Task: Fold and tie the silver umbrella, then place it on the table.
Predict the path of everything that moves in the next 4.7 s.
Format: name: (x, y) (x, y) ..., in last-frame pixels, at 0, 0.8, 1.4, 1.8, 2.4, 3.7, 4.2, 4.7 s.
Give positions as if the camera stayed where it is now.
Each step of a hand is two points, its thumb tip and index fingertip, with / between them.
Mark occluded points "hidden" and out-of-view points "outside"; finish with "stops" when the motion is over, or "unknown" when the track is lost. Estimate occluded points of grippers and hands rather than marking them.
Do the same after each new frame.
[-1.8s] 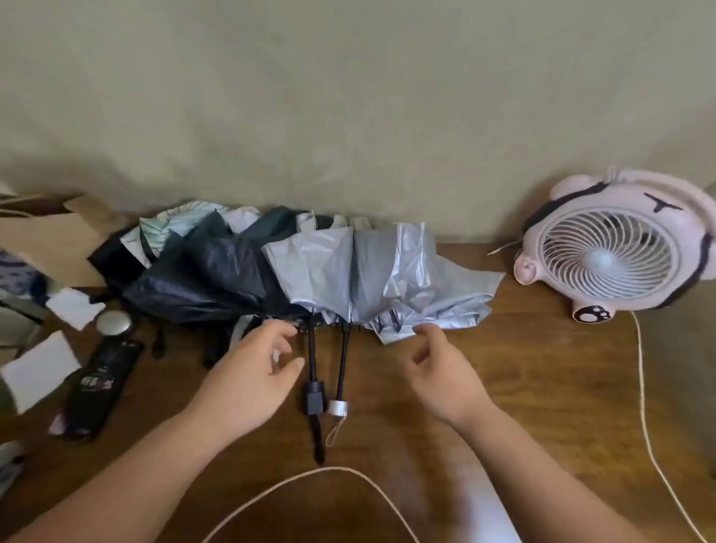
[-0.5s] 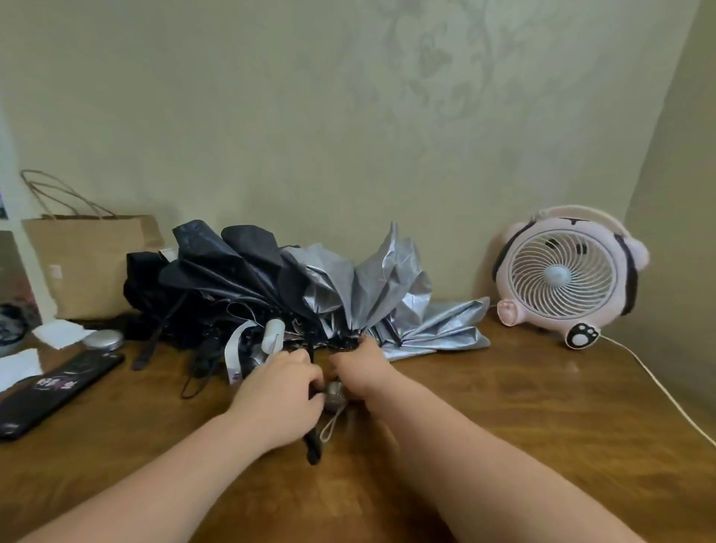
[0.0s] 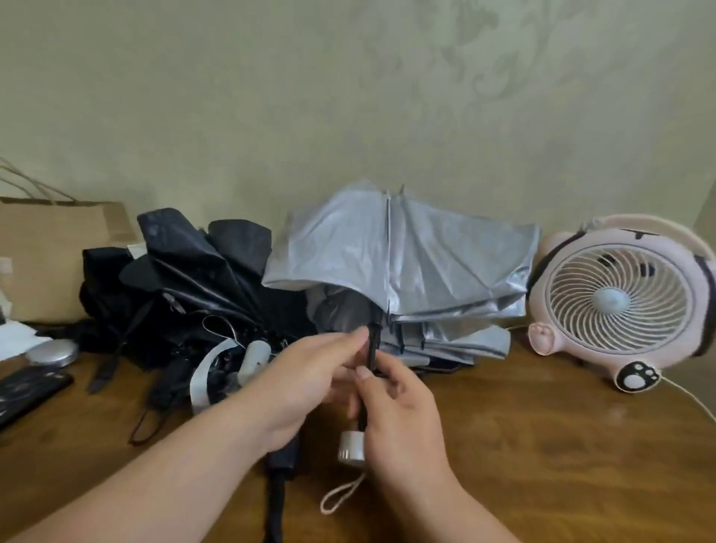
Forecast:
silver folding umbrella: (389, 280) (331, 297) (385, 319) (384, 285) (415, 281) (425, 376) (432, 330) (341, 418)
dark grey umbrella with black handle: (285, 313) hidden hidden hidden hidden (309, 315) (311, 296) (311, 296)
left hand: (367, 332)/(383, 355) (314, 342)/(317, 402) (308, 342)/(322, 365) (354, 365)/(374, 388) (417, 354)/(452, 365) (294, 467)/(307, 443) (286, 347)/(287, 339) (257, 373)/(233, 335)
right hand: (362, 369)/(343, 359) (451, 322)/(447, 330) (495, 318)/(480, 322) (462, 325)/(512, 273) (516, 300)/(554, 281) (479, 389)/(478, 393) (508, 348)/(532, 372) (428, 403)/(418, 379)

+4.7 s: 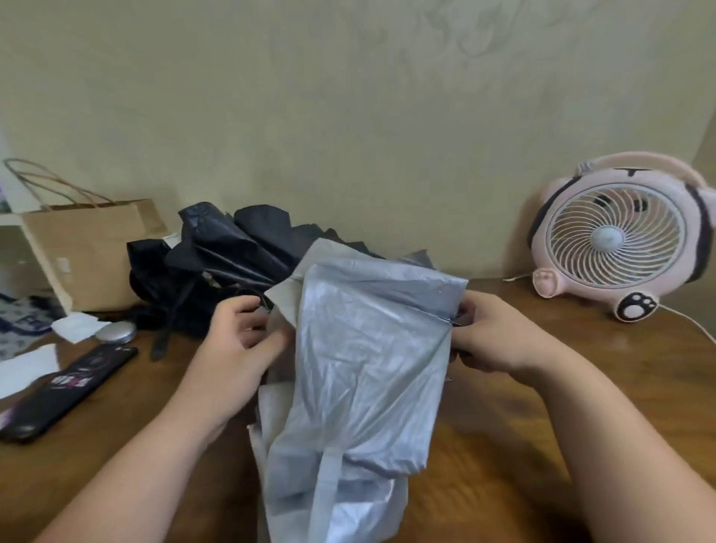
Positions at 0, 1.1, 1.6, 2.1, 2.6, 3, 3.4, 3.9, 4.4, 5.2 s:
silver folding umbrella: (364, 358) (415, 329) (417, 301) (391, 291) (371, 324) (360, 330) (374, 327) (383, 324) (379, 272) (348, 297)
left hand: (290, 324)/(266, 297) (387, 332)/(386, 288) (297, 276)/(296, 272) (456, 326)/(462, 354) (428, 338)/(440, 371) (409, 324)/(441, 345) (407, 329)/(437, 357) (428, 355)/(410, 363) (415, 328)/(389, 351) (406, 341)/(379, 356)
right hand: (435, 338)/(426, 321) (460, 354)/(464, 356) (456, 331)/(460, 329) (433, 295)/(431, 309) (411, 384)/(435, 381) (392, 375)/(419, 368) (477, 364)/(496, 388) (465, 282)/(451, 302) (441, 288)/(457, 243) (456, 292)/(455, 262)

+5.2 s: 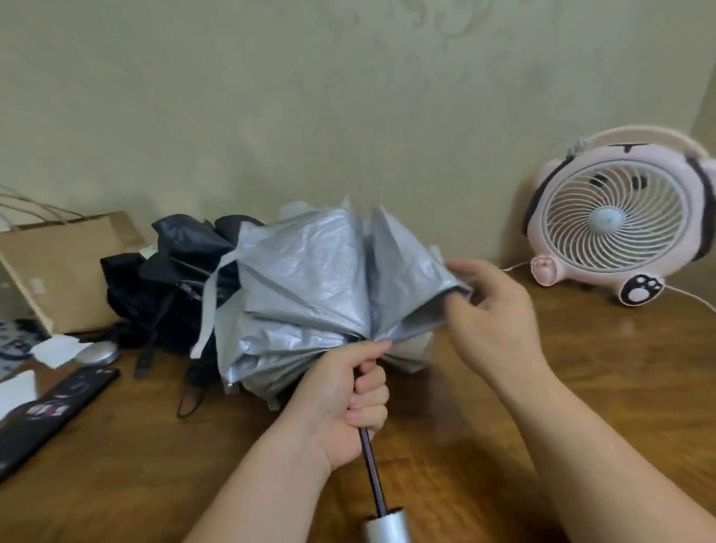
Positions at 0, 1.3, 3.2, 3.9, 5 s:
silver folding umbrella: (330, 302) (253, 332) (339, 320) (331, 389) (417, 264)
left hand: (396, 346)/(367, 364) (360, 304)/(397, 326) (501, 453)/(467, 450) (354, 393)/(333, 357) (358, 331)/(332, 281)
right hand: (447, 289)/(444, 256) (345, 343)/(350, 373) (385, 334)/(390, 361) (413, 404)/(403, 410) (424, 355)/(440, 344)

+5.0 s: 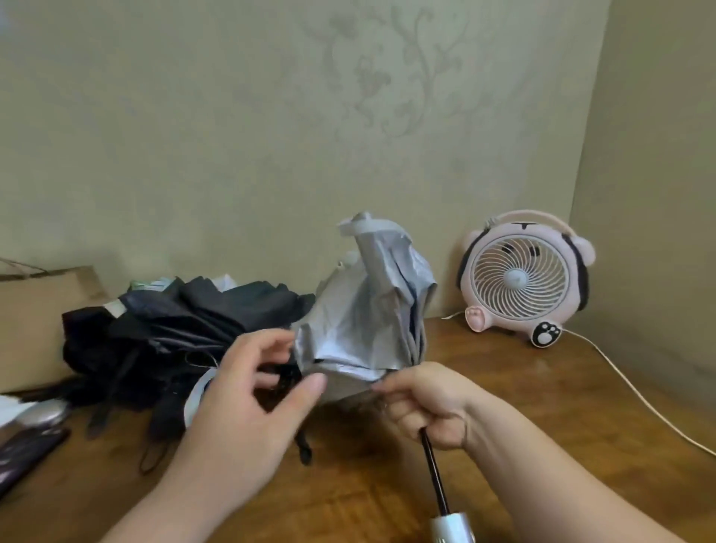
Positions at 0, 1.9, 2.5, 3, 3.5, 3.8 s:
silver folding umbrella: (369, 319) (389, 351) (378, 409) (374, 423) (388, 359) (383, 424)
left hand: (325, 375)/(303, 336) (364, 365)/(364, 400) (330, 400)/(371, 405) (309, 394)/(334, 437) (328, 352)/(375, 365) (330, 384)/(373, 408)
right hand: (376, 395)/(388, 384) (446, 354)/(442, 332) (436, 446)/(418, 410) (429, 409)/(418, 381) (446, 353)/(445, 342) (440, 427)/(434, 401)

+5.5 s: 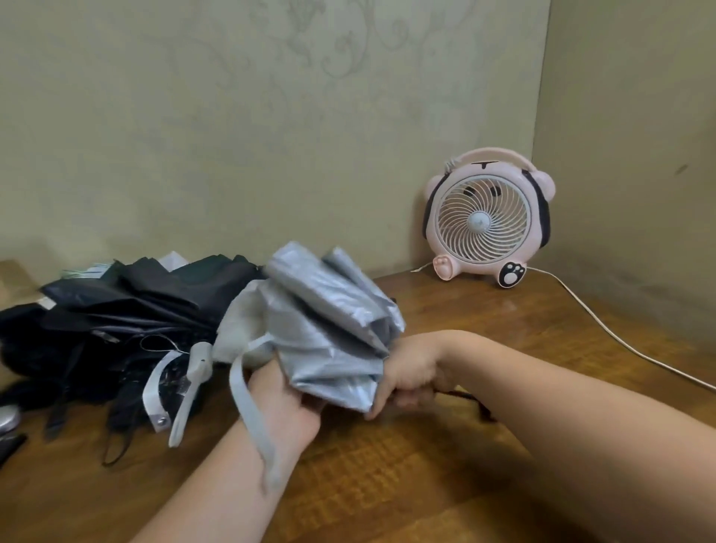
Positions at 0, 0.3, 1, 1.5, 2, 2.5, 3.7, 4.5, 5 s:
silver folding umbrella: (324, 330) (334, 301) (311, 382) (351, 248) (343, 359) (343, 374) (334, 411) (321, 382) (332, 373)
right hand: (369, 418)/(385, 396) (352, 409)/(381, 380) (392, 375)/(404, 381) (429, 290)/(440, 289) (406, 365)/(409, 371) (403, 375)/(381, 316) (343, 354)/(360, 337) (326, 391)/(311, 358) (329, 359)/(323, 342)

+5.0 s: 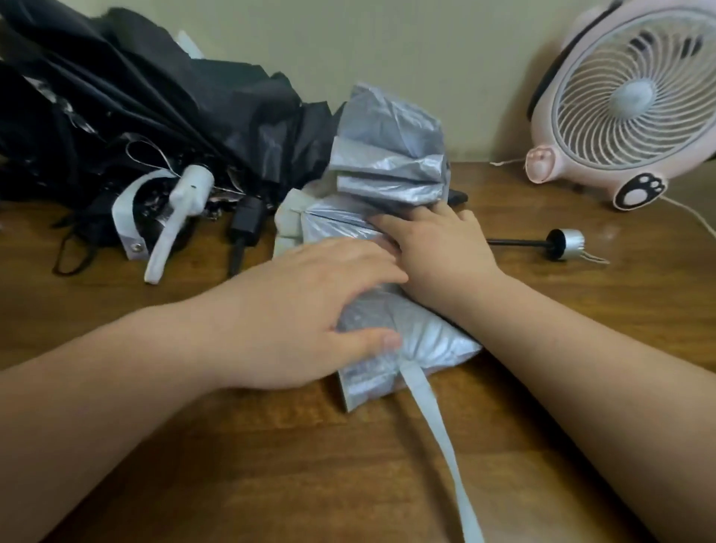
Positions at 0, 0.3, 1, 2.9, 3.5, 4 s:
silver folding umbrella: (375, 246) (379, 262) (370, 268) (394, 290) (407, 280) (395, 278)
left hand: (402, 324)/(414, 264) (400, 331)/(413, 288) (431, 410)/(456, 394) (392, 435)/(383, 432) (433, 333)/(434, 249) (410, 376)/(434, 243)
right hand: (373, 231)/(367, 211) (389, 246)/(388, 211) (387, 226)/(372, 167) (512, 380)/(486, 376) (497, 395)/(494, 412) (456, 393)/(450, 302)

